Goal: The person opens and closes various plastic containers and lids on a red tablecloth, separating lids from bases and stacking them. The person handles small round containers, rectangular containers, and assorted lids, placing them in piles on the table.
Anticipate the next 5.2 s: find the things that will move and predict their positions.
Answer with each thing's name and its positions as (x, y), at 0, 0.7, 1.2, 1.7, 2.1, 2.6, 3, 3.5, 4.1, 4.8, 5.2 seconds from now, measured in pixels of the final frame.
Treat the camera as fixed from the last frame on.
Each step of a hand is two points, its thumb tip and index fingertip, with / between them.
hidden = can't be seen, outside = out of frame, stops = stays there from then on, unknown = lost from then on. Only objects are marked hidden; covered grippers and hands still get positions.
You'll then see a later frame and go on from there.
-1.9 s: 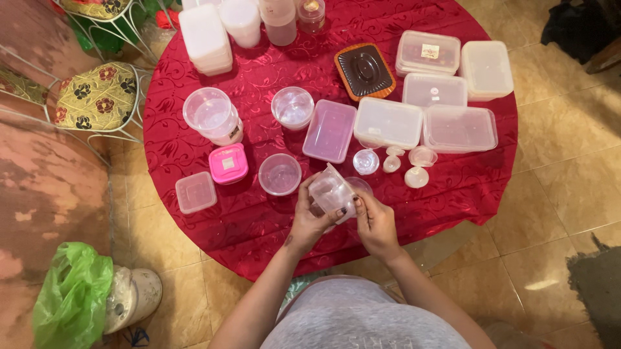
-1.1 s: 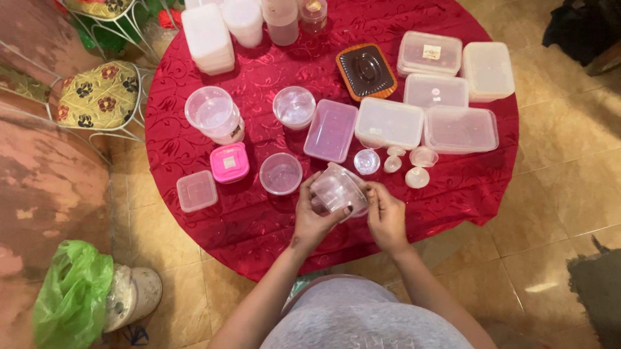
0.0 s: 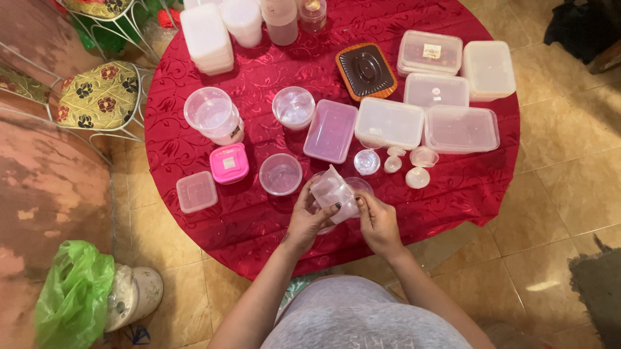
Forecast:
clear round plastic tub: (332, 196) (336, 201) (335, 204) (333, 192) (333, 197) (333, 198) (333, 205) (315, 202) (327, 197) (319, 212) (320, 212)
clear round lid: (344, 188) (351, 191) (354, 189) (345, 185) (345, 189) (347, 190) (356, 185) (357, 197) (367, 205) stops
left hand: (336, 207)/(322, 176) (335, 209)/(323, 178) (332, 210)/(325, 184) (338, 219)/(314, 170) (341, 214)/(323, 176) (340, 215)/(325, 174) (335, 223)/(327, 181) (291, 197)/(311, 188) (297, 195)/(297, 178) (300, 210)/(298, 199) (300, 210)/(298, 198)
right hand: (357, 199)/(353, 193) (367, 196)/(364, 189) (369, 193)/(369, 189) (351, 199)/(350, 182) (356, 199)/(353, 191) (359, 197)/(355, 191) (375, 189)/(373, 184) (372, 190)/(373, 185) (348, 200)/(348, 189) (340, 211)/(341, 197) (340, 211)/(340, 197)

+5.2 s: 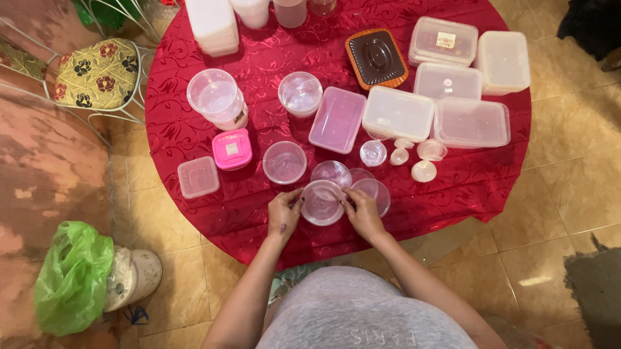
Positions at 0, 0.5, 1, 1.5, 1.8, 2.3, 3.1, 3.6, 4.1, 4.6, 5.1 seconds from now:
clear round tub with green label: (284, 163) (285, 163) (298, 159) (333, 168) (327, 172) (325, 181) (326, 181) (329, 184) (329, 193) (309, 182) (322, 187)
clear round lid: (284, 162) (285, 161) (299, 157) (335, 165) (340, 172) (334, 169) (339, 172) (343, 173) (359, 172) (367, 193) (380, 197)
left hand: (302, 199)/(301, 187) (284, 185)/(276, 184) (287, 177)/(277, 168) (309, 182)/(306, 169) (316, 186)/(296, 156) (299, 173)/(332, 171) (331, 200)/(313, 162) (338, 205)/(316, 162) (323, 202)/(320, 163) (281, 178)/(301, 165) (295, 185)/(307, 171)
right hand: (343, 202)/(343, 188) (343, 199)/(345, 186) (342, 196)/(341, 186) (357, 183)/(357, 171) (357, 189)/(351, 181) (348, 194)/(346, 178) (354, 192)/(353, 178) (362, 187)/(358, 178) (373, 182)/(373, 173) (370, 184)/(372, 180) (352, 193)/(348, 181)

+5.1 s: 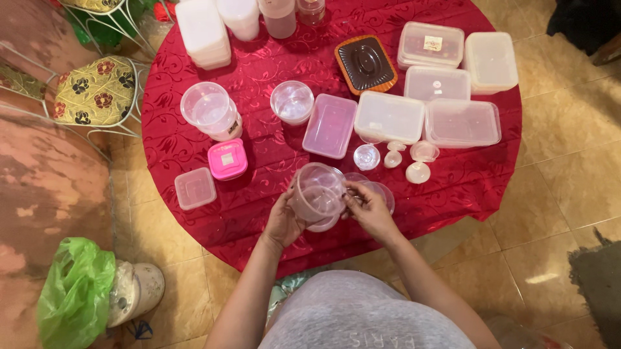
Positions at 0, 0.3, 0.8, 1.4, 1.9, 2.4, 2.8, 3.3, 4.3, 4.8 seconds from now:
clear round plastic tub: (319, 213) (319, 213) (317, 211) (314, 210) (301, 203) (295, 192) (292, 180) stops
clear round lid: (368, 201) (368, 201) (368, 201) (368, 201) (368, 201) (364, 199) (357, 198) (350, 203) (363, 197) (360, 200)
clear round tub with green label: (317, 193) (317, 203) (312, 209) (310, 207) (299, 200) (294, 189) (292, 179) stops
clear round lid: (376, 200) (376, 200) (376, 200) (376, 200) (376, 200) (369, 201) (358, 200) (350, 205) (362, 198) (360, 201)
clear round plastic tub: (319, 215) (319, 215) (317, 212) (315, 211) (301, 204) (295, 193) (292, 181) stops
left hand: (290, 192)/(302, 177) (290, 190)/(296, 189) (299, 207)/(296, 193) (301, 208)/(296, 192) (286, 199)/(282, 195) (299, 203)/(293, 186) (346, 225)/(336, 198) (335, 226)/(326, 197) (335, 233)/(339, 208) (335, 223)/(325, 199)
right hand: (347, 198)/(342, 185) (341, 202)/(340, 187) (338, 207)/(337, 192) (338, 207)/(339, 192) (339, 208)/(338, 198) (371, 212)/(387, 186) (359, 211)/(379, 185) (355, 216)/(369, 190) (375, 198)/(377, 191) (372, 200)/(373, 192)

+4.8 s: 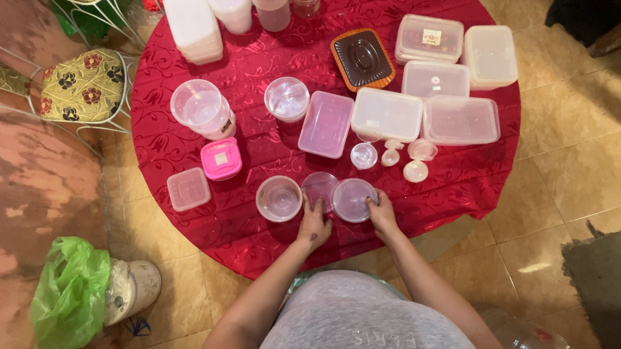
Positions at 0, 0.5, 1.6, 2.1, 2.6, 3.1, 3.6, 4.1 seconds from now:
clear round lid: (355, 201) (358, 196) (334, 196) (334, 202) (337, 199) (330, 198) stops
clear round lid: (355, 200) (358, 195) (335, 196) (334, 200) (337, 199) (330, 197) stops
clear round lid: (354, 201) (357, 197) (333, 197) (334, 204) (336, 200) (330, 200) stops
clear round lid: (320, 192) (323, 192) (326, 196) (331, 206) (335, 200) (329, 201) stops
left hand: (330, 222)/(320, 198) (327, 224)/(330, 212) (321, 207)/(303, 191) (313, 210)/(313, 196) (319, 207)/(315, 197) (310, 195)/(314, 187) (307, 189)/(317, 180) (310, 194)/(309, 176)
right hand: (367, 198)/(368, 190) (371, 196)/(373, 188) (350, 199)/(350, 186) (352, 204)/(350, 192) (356, 198)/(357, 184) (352, 194)/(353, 174) (337, 229)/(347, 173) (354, 195)/(350, 180)

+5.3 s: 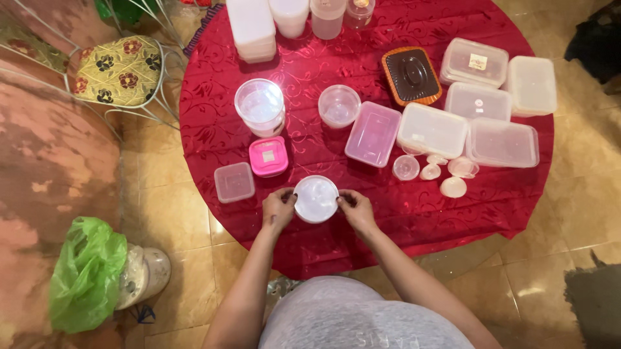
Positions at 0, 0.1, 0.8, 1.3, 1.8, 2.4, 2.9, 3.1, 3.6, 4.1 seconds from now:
clear round plastic tub: (316, 204) (315, 203) (313, 204) (311, 204) (317, 203) (416, 201) (495, 203) (508, 203) (504, 194) (503, 182)
clear round lid: (316, 198) (316, 197) (315, 200) (313, 203) (318, 202) (414, 199) (494, 202) (507, 203) (504, 194) (504, 181)
clear round tub with green label: (316, 202) (315, 201) (313, 203) (311, 204) (317, 202) (416, 200) (496, 202) (509, 203) (505, 194) (503, 181)
clear round lid: (316, 197) (316, 196) (315, 199) (313, 202) (318, 201) (415, 199) (495, 202) (508, 203) (505, 194) (505, 181)
clear round plastic tub: (316, 206) (315, 205) (313, 205) (311, 206) (317, 204) (415, 202) (494, 202) (507, 203) (502, 194) (500, 183)
clear round lid: (316, 199) (316, 198) (315, 201) (313, 203) (318, 202) (414, 199) (494, 202) (507, 203) (504, 194) (504, 181)
clear round lid: (316, 200) (316, 199) (315, 202) (313, 204) (318, 202) (414, 200) (494, 202) (507, 203) (504, 194) (503, 182)
left hand: (295, 195)/(292, 189) (294, 194)/(291, 188) (291, 196)/(291, 190) (292, 199)/(290, 192) (297, 198)/(297, 195) (399, 192)/(400, 188) (486, 200)/(484, 194) (503, 202)/(500, 197) (500, 196)/(497, 187) (493, 190)/(488, 170)
right hand: (338, 199)/(337, 193) (337, 198)/(336, 193) (337, 201)/(338, 195) (335, 203)/(336, 197) (340, 203)/(340, 200) (445, 207)/(439, 204) (528, 208)/(518, 205) (542, 206)/(531, 204) (535, 197)/(523, 194) (533, 189)/(528, 186)

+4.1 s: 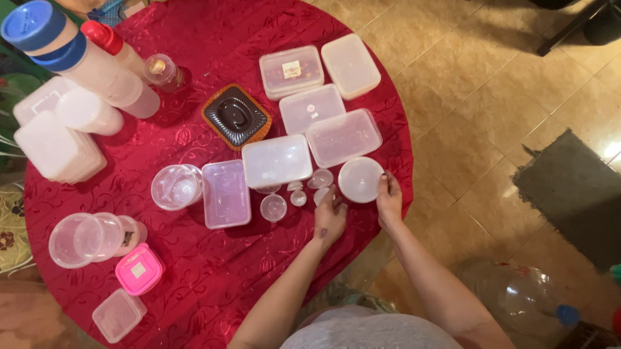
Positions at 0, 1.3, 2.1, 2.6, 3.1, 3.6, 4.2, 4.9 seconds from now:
clear round plastic tub: (360, 181) (361, 166) stops
clear round lid: (361, 179) (362, 164) stops
clear round tub with green label: (360, 180) (361, 165) stops
clear round lid: (361, 179) (362, 164) stops
clear round plastic tub: (359, 182) (360, 167) stops
clear round lid: (361, 179) (362, 164) stops
clear round lid: (361, 180) (361, 165) stops
clear round container with lid: (178, 187) (178, 187) (178, 187) (178, 187) (178, 187) (172, 174) (174, 184) (197, 267)
small sauce cup with hinged lid: (323, 198) (326, 198) (331, 181) stops
left hand: (342, 205)/(333, 186) (322, 213)/(317, 202) (317, 216)/(312, 203) (237, 212)/(233, 202) (165, 202)/(165, 194) (174, 196)/(165, 192) (168, 204)/(159, 197) (175, 294)/(162, 275)
right hand: (385, 177)/(385, 171) (329, 203)/(330, 194) (327, 207)/(334, 204) (267, 210)/(263, 207) (194, 213)/(192, 212) (177, 193)/(182, 183) (181, 191)/(185, 181) (213, 269)/(214, 264)

